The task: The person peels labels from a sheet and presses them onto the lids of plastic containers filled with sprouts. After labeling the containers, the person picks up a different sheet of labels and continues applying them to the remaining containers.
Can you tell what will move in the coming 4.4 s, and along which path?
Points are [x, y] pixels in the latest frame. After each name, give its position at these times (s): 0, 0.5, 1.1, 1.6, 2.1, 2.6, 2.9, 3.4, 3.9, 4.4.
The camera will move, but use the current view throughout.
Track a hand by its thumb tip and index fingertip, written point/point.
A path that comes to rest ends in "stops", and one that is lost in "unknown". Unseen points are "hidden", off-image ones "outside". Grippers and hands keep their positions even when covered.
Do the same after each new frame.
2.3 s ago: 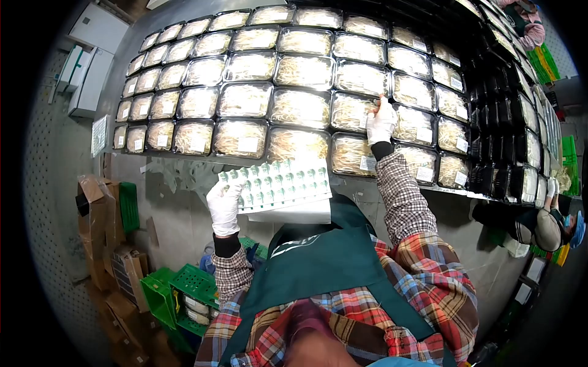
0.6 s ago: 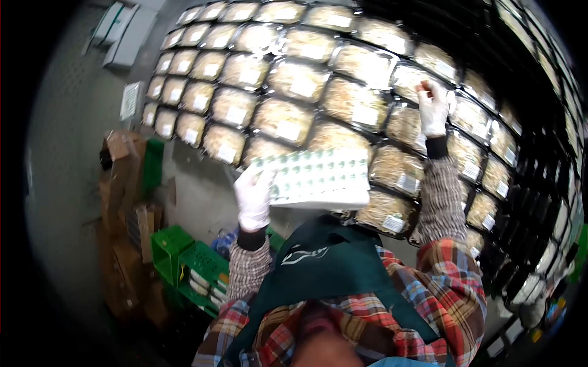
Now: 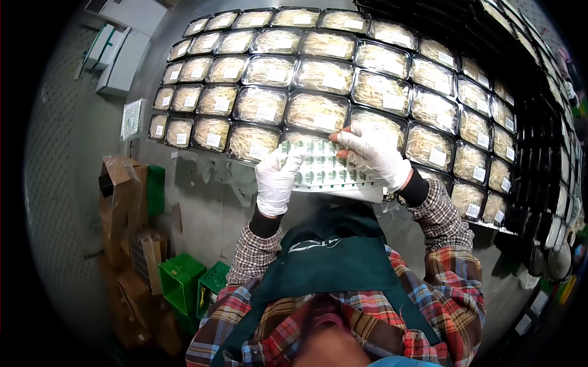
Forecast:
white sheet of green round stickers: [326, 169] [336, 150] [331, 127] [334, 120] [329, 122] [317, 123] [317, 124] [300, 123] [293, 156] [287, 165]
left hand: [300, 152]/[302, 152] [292, 119]/[294, 124] [285, 104]/[288, 110] [290, 97]/[294, 102] [286, 99]/[288, 104] [274, 108]/[276, 108] [270, 110]/[271, 110] [266, 108]/[269, 113] [261, 114]/[269, 124] [252, 137]/[258, 138]
right hand: [341, 154]/[338, 141] [424, 65]/[422, 55] [452, 53]/[462, 46] [456, 58]/[468, 50] [450, 51]/[461, 43] [408, 31]/[420, 25] [396, 59]/[400, 62] [292, 93]/[289, 75] [287, 116]/[286, 110] [397, 92]/[406, 83]

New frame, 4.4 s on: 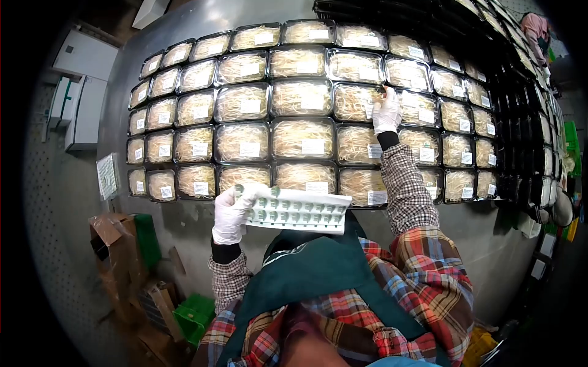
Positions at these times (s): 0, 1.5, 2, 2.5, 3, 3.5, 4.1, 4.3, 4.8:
white sheet of green round stickers: [296, 211] [290, 261] [251, 235] [224, 246] [214, 244] [216, 231] [203, 208] [202, 191] [202, 158]
left hand: [253, 191]/[258, 189] [273, 248]/[274, 238] [219, 224]/[218, 215] [194, 241]/[191, 229] [183, 245]/[184, 244] [182, 220]/[185, 222] [168, 209]/[169, 205] [168, 191]/[169, 188] [177, 158]/[178, 153]
right hand: [378, 101]/[385, 90] [380, 181]/[396, 169] [336, 186]/[340, 187] [290, 199]/[291, 200] [241, 226]/[245, 214] [243, 198]/[241, 195] [323, 120]/[329, 113] [311, 90]/[319, 89] [235, 131]/[234, 125]

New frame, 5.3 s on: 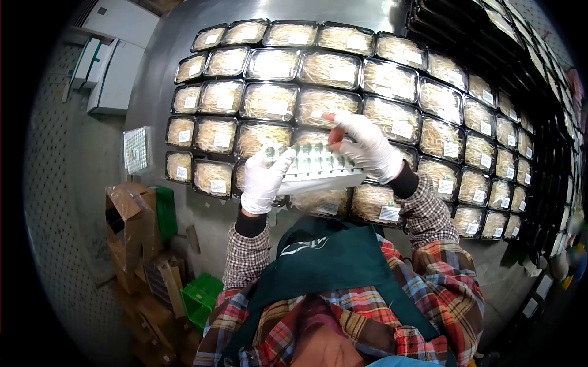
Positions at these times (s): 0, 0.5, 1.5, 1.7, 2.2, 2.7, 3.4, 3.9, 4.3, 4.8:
white sheet of green round stickers: [317, 167] [323, 162] [310, 156] [300, 154] [277, 158] [229, 203] [227, 197] [244, 204] [257, 204] [240, 237]
left hand: [291, 154]/[289, 153] [285, 149]/[287, 148] [270, 150]/[271, 150] [256, 155]/[258, 151] [248, 153]/[250, 149] [208, 178]/[217, 175] [195, 185]/[199, 183] [213, 186]/[218, 183] [229, 195]/[234, 187] [226, 215]/[229, 211]
right hand: [336, 148]/[323, 118] [403, 80]/[418, 64] [370, 38]/[373, 40] [360, 37]/[363, 36] [292, 144]/[288, 128] [231, 187]/[221, 187] [357, 69]/[365, 56] [360, 119]/[370, 112] [340, 147]/[347, 144] [238, 199]/[235, 196]

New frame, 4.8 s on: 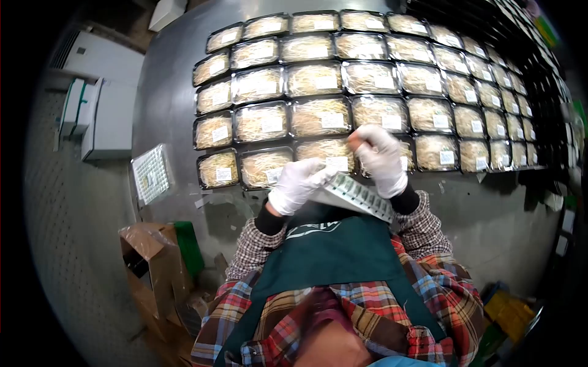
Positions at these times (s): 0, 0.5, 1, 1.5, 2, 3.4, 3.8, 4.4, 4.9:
white sheet of green round stickers: [354, 195] [298, 199] [252, 187] [232, 206] [226, 214] [235, 140] [240, 123] [254, 132] [250, 131]
left hand: [334, 172]/[329, 171] [262, 191]/[261, 181] [223, 190]/[222, 181] [208, 206]/[208, 201] [204, 207]/[204, 205] [204, 146]/[204, 145] [214, 124]/[214, 128] [215, 130]/[220, 137] [213, 132]/[216, 137]
right hand: [353, 143]/[351, 138] [404, 153]/[414, 140] [338, 154]/[347, 154] [269, 189]/[271, 186] [245, 191]/[241, 190] [317, 43]/[323, 44] [261, 76]/[255, 72] [300, 20]/[300, 13] [321, 12]/[325, 2]

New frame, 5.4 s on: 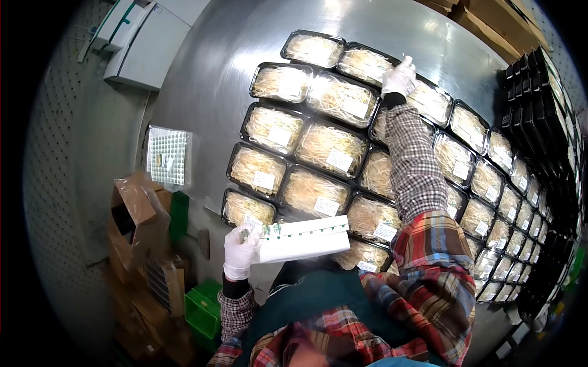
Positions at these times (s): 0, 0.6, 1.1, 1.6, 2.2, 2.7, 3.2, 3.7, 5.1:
white sheet of green round stickers: [300, 239] [286, 240] [242, 274] [223, 265] [221, 252] [238, 262] [203, 273] [199, 251] hidden
left hand: [259, 230]/[259, 233] [245, 235]/[248, 229] [221, 247]/[226, 245] [196, 244]/[201, 240] [191, 239]/[195, 238] [212, 248]/[216, 241] [203, 262]/[204, 257] [181, 237]/[185, 232] [163, 187]/[156, 179]
right hand: [392, 67]/[406, 60] [376, 106]/[381, 97] [234, 253]/[221, 245] [310, 174]/[320, 162] [348, 188]/[351, 189] [277, 232]/[278, 226] [198, 262]/[193, 253] [308, 248]/[323, 245] [189, 166]/[195, 164]

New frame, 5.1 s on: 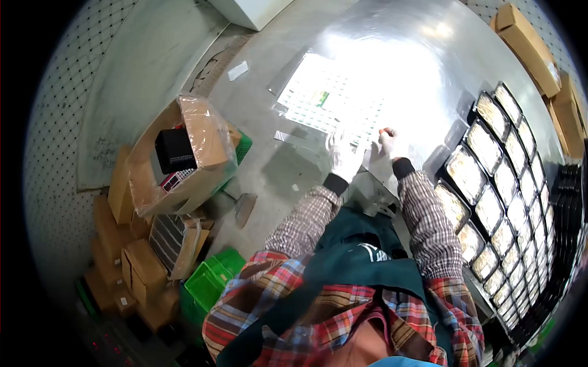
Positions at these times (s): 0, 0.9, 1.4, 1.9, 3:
white sheet of green round stickers: [354, 110] [370, 123] [433, 175] [449, 223] [460, 228]
left hand: [363, 142]/[351, 125] [304, 122]/[301, 122] [425, 143]/[429, 116] [435, 202]/[447, 191] [412, 193]/[418, 199]
right hand: [380, 130]/[382, 132] [387, 137]/[387, 139] [448, 197]/[449, 192] [472, 227]/[467, 228] [427, 224]/[426, 218]

